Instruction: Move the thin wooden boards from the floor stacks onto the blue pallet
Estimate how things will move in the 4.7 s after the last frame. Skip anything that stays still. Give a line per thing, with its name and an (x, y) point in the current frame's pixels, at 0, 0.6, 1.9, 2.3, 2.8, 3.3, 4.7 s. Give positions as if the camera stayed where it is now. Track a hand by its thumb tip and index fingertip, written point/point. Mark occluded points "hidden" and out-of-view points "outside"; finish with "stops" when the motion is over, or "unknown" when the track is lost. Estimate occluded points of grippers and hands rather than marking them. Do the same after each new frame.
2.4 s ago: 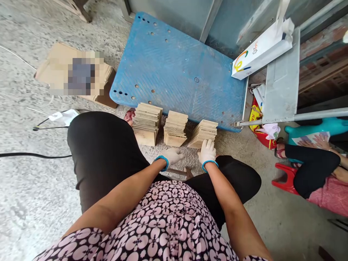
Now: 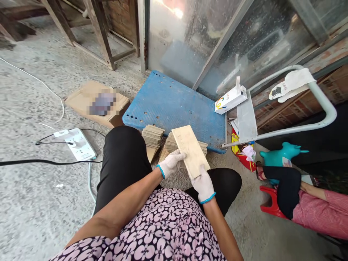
thin wooden board: (190, 151) (182, 148) (199, 131) (202, 120) (197, 122) stops
left hand: (188, 156)/(190, 149) (182, 155)/(184, 148) (187, 151)/(184, 148) (180, 167)/(175, 160) (180, 163)/(180, 160) (178, 159)/(180, 157) (178, 161)/(179, 163)
right hand: (201, 164)/(197, 160) (196, 165)/(209, 155) (194, 136)/(200, 136) (196, 126)/(208, 125) (192, 129)/(204, 127) (196, 128)/(204, 127) (198, 165)/(198, 164)

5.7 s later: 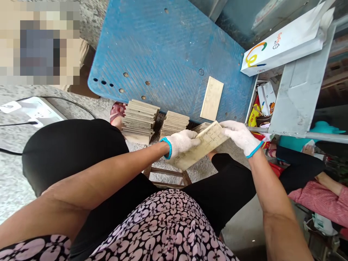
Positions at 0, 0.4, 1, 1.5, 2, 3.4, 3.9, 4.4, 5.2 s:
thin wooden board: (200, 146) (197, 131) (210, 118) (215, 93) (212, 96) stops
thin wooden board: hidden hidden hidden hidden hidden (201, 143) (196, 145) (193, 147) (198, 145)
left hand: (200, 143)/(197, 146) (195, 132)/(195, 134) (197, 122)/(194, 119) (192, 150)/(189, 146) (189, 153)/(187, 149) (174, 164)/(178, 163) (176, 163)/(178, 163) (174, 169)/(178, 167) (201, 150)/(194, 150)
right hand: (222, 130)/(220, 129) (187, 146)/(207, 129) (201, 122)/(217, 110) (204, 96)/(223, 92) (201, 100)/(221, 95) (207, 148)/(206, 144) (205, 150)/(206, 147) (201, 151)/(200, 152) (219, 130)/(216, 125)

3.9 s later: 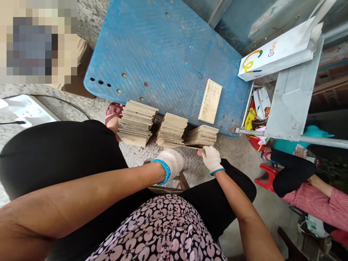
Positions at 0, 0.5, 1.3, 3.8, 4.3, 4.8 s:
thin wooden board: (195, 148) (190, 149) (198, 147) (214, 100) (210, 101) (210, 101)
left hand: (175, 166)/(177, 166) (172, 172)/(176, 170) (200, 153)/(193, 153) (177, 160)/(180, 151) (179, 162)/(181, 156) (178, 162)/(180, 152)
right hand: (203, 153)/(204, 150) (199, 154)/(199, 154) (218, 133)/(215, 128) (207, 99)/(219, 98) (201, 100)/(217, 98) (201, 100)/(216, 99)

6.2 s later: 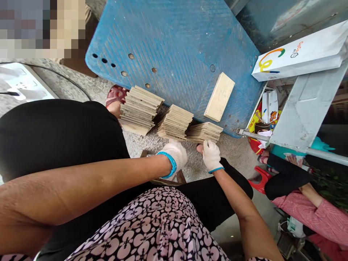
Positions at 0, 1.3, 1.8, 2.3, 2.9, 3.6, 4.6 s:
thin wooden board: (197, 141) (207, 143) (201, 134) (206, 122) (225, 95) (220, 98) (219, 98)
right hand: (204, 149)/(204, 144) (220, 144)/(221, 134) (189, 148)/(212, 128) (194, 136)/(217, 115) (217, 94)/(232, 93) (212, 96)/(228, 95) (210, 96)/(227, 96)

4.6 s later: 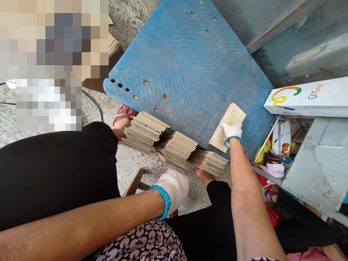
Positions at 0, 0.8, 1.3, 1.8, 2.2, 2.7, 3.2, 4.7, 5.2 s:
thin wooden board: hidden hidden hidden hidden (203, 171) (200, 172) (199, 176) (203, 169) (235, 136)
left hand: (176, 200)/(178, 191) (169, 200)/(176, 193) (169, 202)/(177, 191) (172, 202)/(180, 190) (167, 204)/(174, 194) stops

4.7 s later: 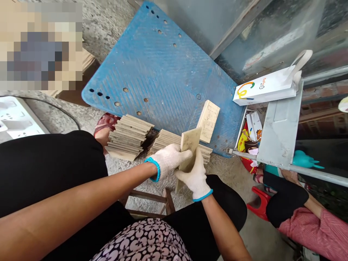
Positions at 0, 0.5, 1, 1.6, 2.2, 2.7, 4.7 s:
thin wooden board: (188, 154) (212, 125) (206, 120) stops
thin wooden board: hidden hidden hidden hidden (193, 161) (190, 164) (214, 128)
right hand: (177, 171)/(199, 147) (204, 125)/(216, 122) (199, 121)/(213, 119) (211, 121)/(218, 122) (200, 166)/(199, 165) (198, 170)/(199, 170) (208, 127)/(222, 122)

